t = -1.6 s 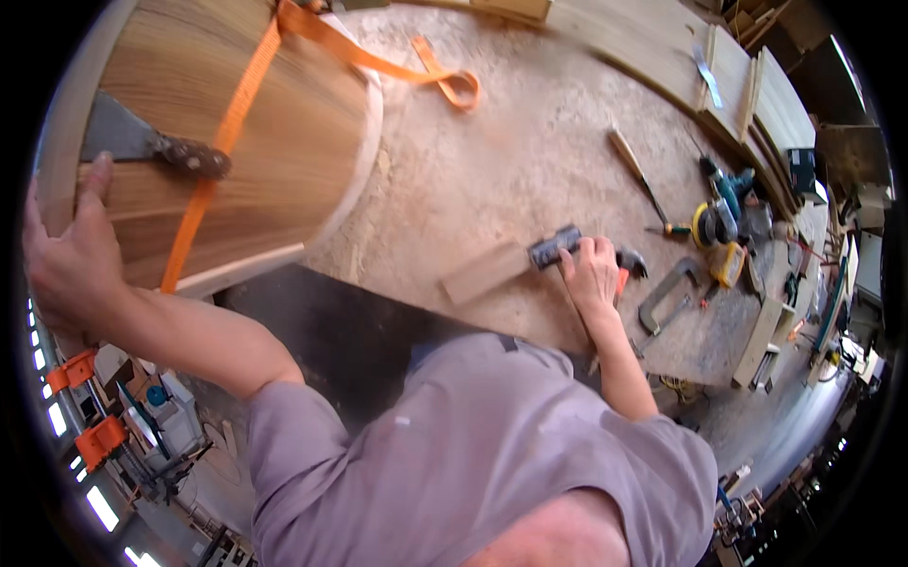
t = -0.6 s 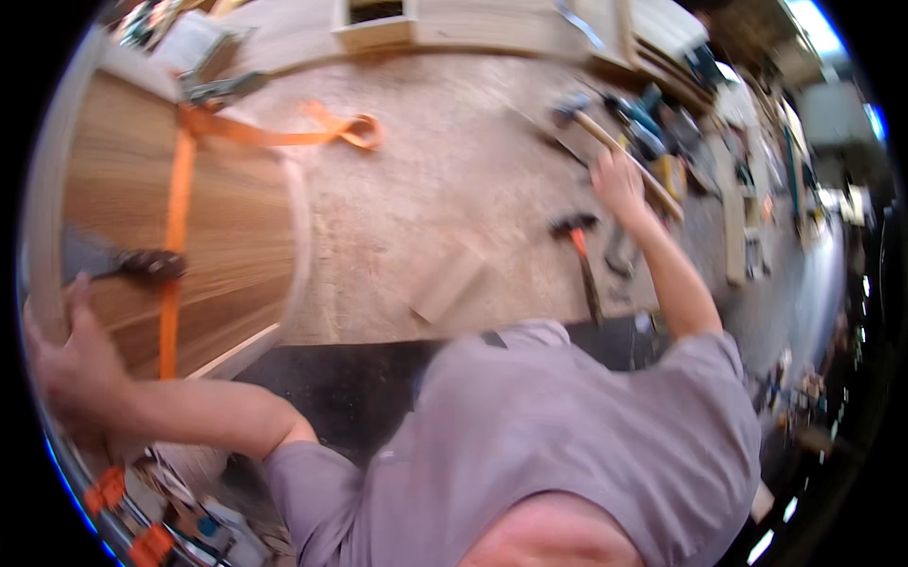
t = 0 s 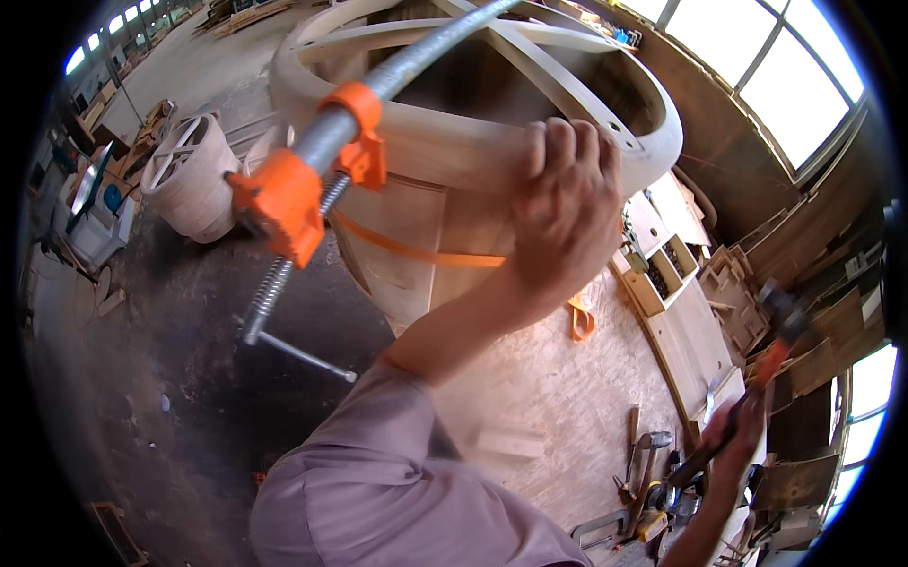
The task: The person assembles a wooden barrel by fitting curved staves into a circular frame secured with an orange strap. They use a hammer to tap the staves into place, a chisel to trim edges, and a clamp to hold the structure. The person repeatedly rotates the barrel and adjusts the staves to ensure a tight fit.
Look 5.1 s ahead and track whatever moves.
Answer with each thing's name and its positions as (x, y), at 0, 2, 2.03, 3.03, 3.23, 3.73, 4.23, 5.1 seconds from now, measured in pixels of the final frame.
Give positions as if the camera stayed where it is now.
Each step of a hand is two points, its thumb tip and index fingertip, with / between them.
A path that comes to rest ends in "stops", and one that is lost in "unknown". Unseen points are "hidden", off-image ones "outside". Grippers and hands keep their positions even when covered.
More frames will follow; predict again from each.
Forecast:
wooden barrel with orange strap and clamp: (468, 170) (490, 135) (490, 133) (585, 192) (582, 196) (560, 220) (545, 221) (535, 232)
claw hammer with orange and black handle: (752, 383) (755, 159) (754, 156) (585, 451) (587, 449) (608, 449) stops
small putty knife with dark handle: (620, 292) (620, 292) (620, 292) (620, 292) (620, 292) (560, 234) (458, 217) (396, 115)
left hand: (593, 182)/(591, 136) (561, 207)/(579, 146) (562, 208)/(580, 147) (504, 197)/(566, 113) (503, 188)/(554, 109) (503, 198)/(562, 95) (529, 222)/(558, 86) unknown
right hand: (742, 399)/(738, 386) (742, 205)/(749, 221) (745, 206)/(750, 220) (565, 446)/(564, 453) (569, 446)/(574, 450) (509, 283)/(559, 239) (504, 285)/(534, 230) (515, 433)/(515, 423)

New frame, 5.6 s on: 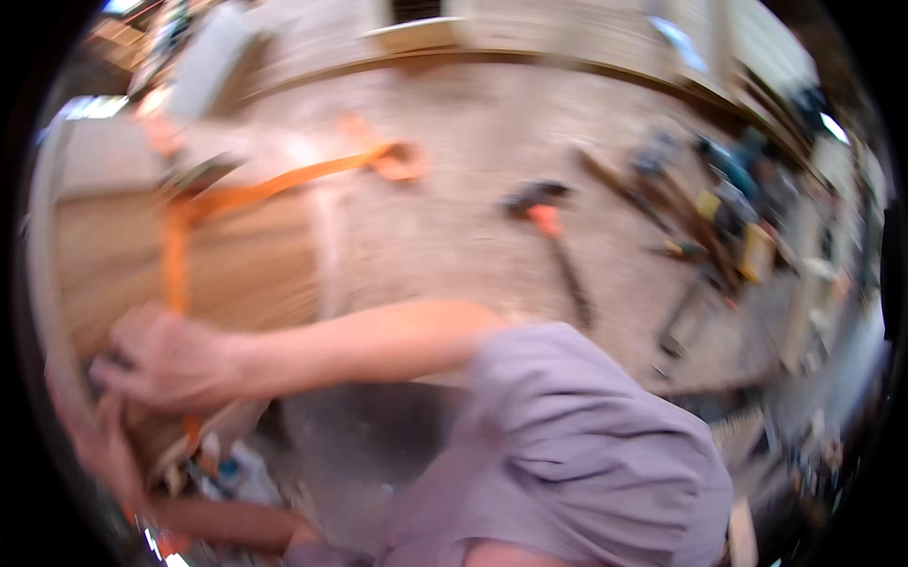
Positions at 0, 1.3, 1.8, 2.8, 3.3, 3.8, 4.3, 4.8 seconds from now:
wooden barrel with orange strap and clamp: (184, 269) (129, 321) (117, 308) (119, 339) (103, 370) (100, 372) (103, 377) (129, 380)
claw hammer with orange and black handle: (553, 241) (553, 241) (553, 241) (564, 232) hidden hidden hidden (547, 222)
small putty knife with dark handle: (113, 369) (118, 277) (110, 289) (111, 305) stops
left hand: (104, 395)/(55, 368) (110, 351)/(53, 336) (105, 353)/(51, 337) (84, 281)/(61, 303) (91, 268)/(58, 288) (68, 276)/(58, 287) (71, 280)/(56, 289) (135, 410)/(96, 440)
right hand: (144, 387)/(121, 364) (141, 285)/(91, 293) (131, 302)/(84, 295) (567, 245)/(575, 246) unknown

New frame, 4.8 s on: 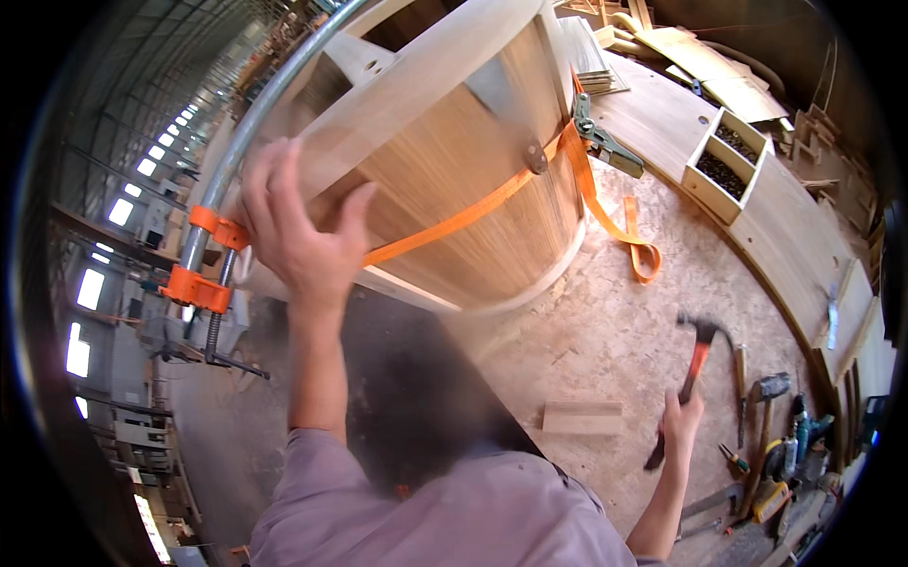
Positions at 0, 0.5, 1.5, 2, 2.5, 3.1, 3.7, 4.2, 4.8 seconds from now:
wooden barrel with orange strap and clamp: (426, 163) (440, 163) (390, 168) (420, 166) (417, 144) (420, 199) (422, 208) (429, 198) (455, 184)
claw hammer with orange and black handle: (691, 376) (689, 413) stops
small putty knife with dark handle: (514, 120) (514, 120) (594, 322) hidden hidden (693, 198) (635, 362) (611, 366) (611, 366)
left hand: (371, 181)/(311, 136) (328, 178)/(289, 138) (382, 319)/(375, 313) (243, 135)/(260, 126) (232, 149)/(251, 161) (347, 214)/(335, 159) (276, 206)/(258, 162) (278, 207)/(248, 161) (299, 231)/(271, 167)
right hand: (671, 388)/(673, 397) (607, 308)/(629, 279) (591, 301)/(587, 303) (473, 264)/(495, 248) (440, 244)/(459, 250) (677, 190)/(685, 200) (635, 369)/(651, 371) (473, 348)/(520, 351) (487, 299)/(560, 282)

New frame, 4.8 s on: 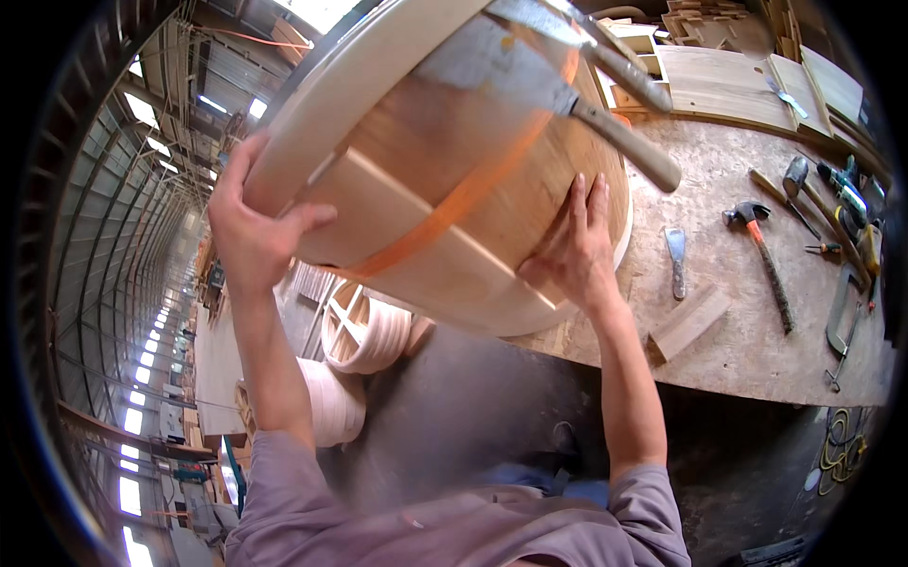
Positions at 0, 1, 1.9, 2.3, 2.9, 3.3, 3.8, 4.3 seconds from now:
wooden barrel with orange strap and clamp: (447, 170) (457, 171) (425, 145) (424, 146) (461, 167) stops
claw hammer with orange and black handle: (762, 252) (816, 186) outside outside (821, 332) (831, 304) hidden outside
rectangular wooden block: (688, 325) (688, 325) (688, 325) (688, 325) (696, 325) (656, 273) (361, 42) (371, 30)
left hand: (322, 206)/(284, 138) (272, 156)/(282, 157) (297, 163)/(303, 147) (289, 172)/(304, 149) (695, 349)/(671, 304) (640, 333)/(593, 256) (344, 90)/(321, 58) (357, 88)/(300, 73)
right hand: (532, 257)/(582, 179) (815, 248)/(819, 253) unknown

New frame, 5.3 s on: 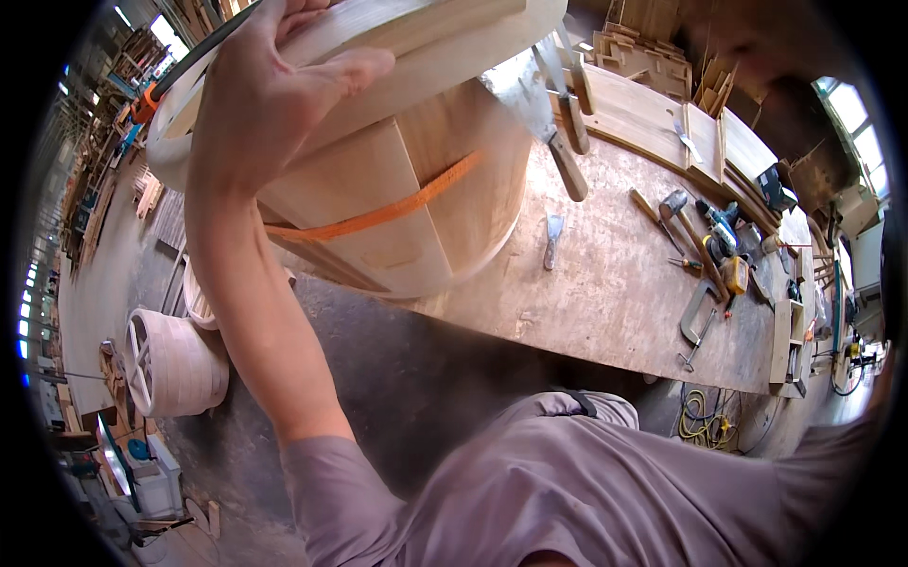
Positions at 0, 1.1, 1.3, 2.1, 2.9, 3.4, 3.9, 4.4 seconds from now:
wide scraper with pale wooden handle: (548, 135) (548, 135) (548, 135) (548, 135) (548, 135) (532, 116) (538, 125) (456, 214)
rectangular wooden block: (426, 26) outside outside outside outside outside outside hidden
left hand: (361, 64)/(326, 11) (498, 3)/outside (496, 2)/outside (425, 12)/outside outside outside outside outside
right hand: outside outside/(668, 23) outside/(667, 26) (619, 262)/(625, 259) (551, 69)/(575, 31) (489, 118)/(509, 68) (488, 142)/(510, 93) (444, 248)/(462, 204)

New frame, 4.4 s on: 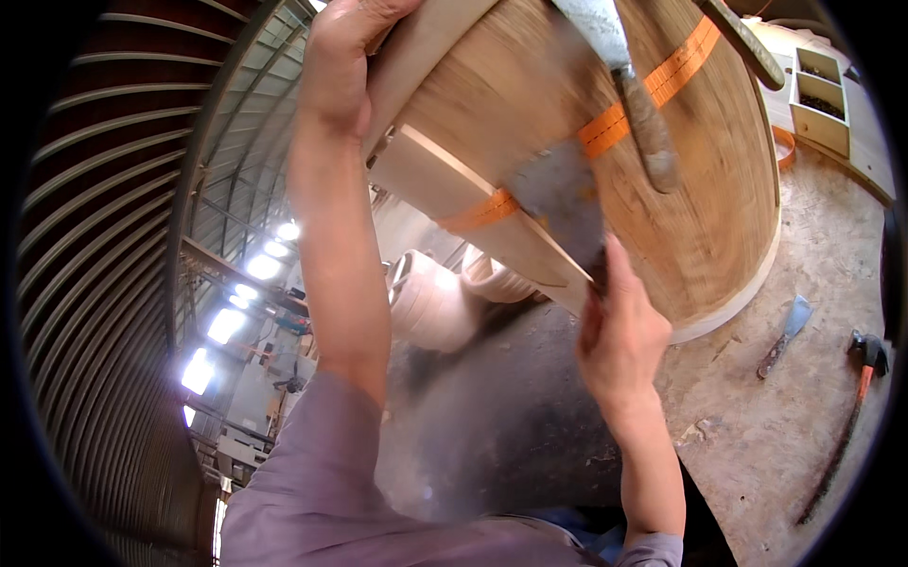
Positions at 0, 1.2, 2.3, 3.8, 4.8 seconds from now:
wooden barrel with orange strap and clamp: (582, 163) (582, 163) (582, 163) (582, 163) (619, 130)
wide scraper with pale wooden handle: (582, 241) (820, 380) stops
scraper with worn brown handle: (624, 74) (652, 32) (830, 69) (841, 444) (836, 446)
scraper with yellowish wooden handle: (731, 28) (731, 28) (731, 28) (839, 436) (830, 453)
rectangular wooden block: hidden outside outside (724, 370) (724, 370)
left hand: outside outside (470, 8)/outside (689, 358)/(711, 294) (551, 4)/outside
right hand: (598, 286)/(616, 234) (661, 71)/(657, 17) (819, 122)/(828, 138) (821, 466)/(841, 450) unknown

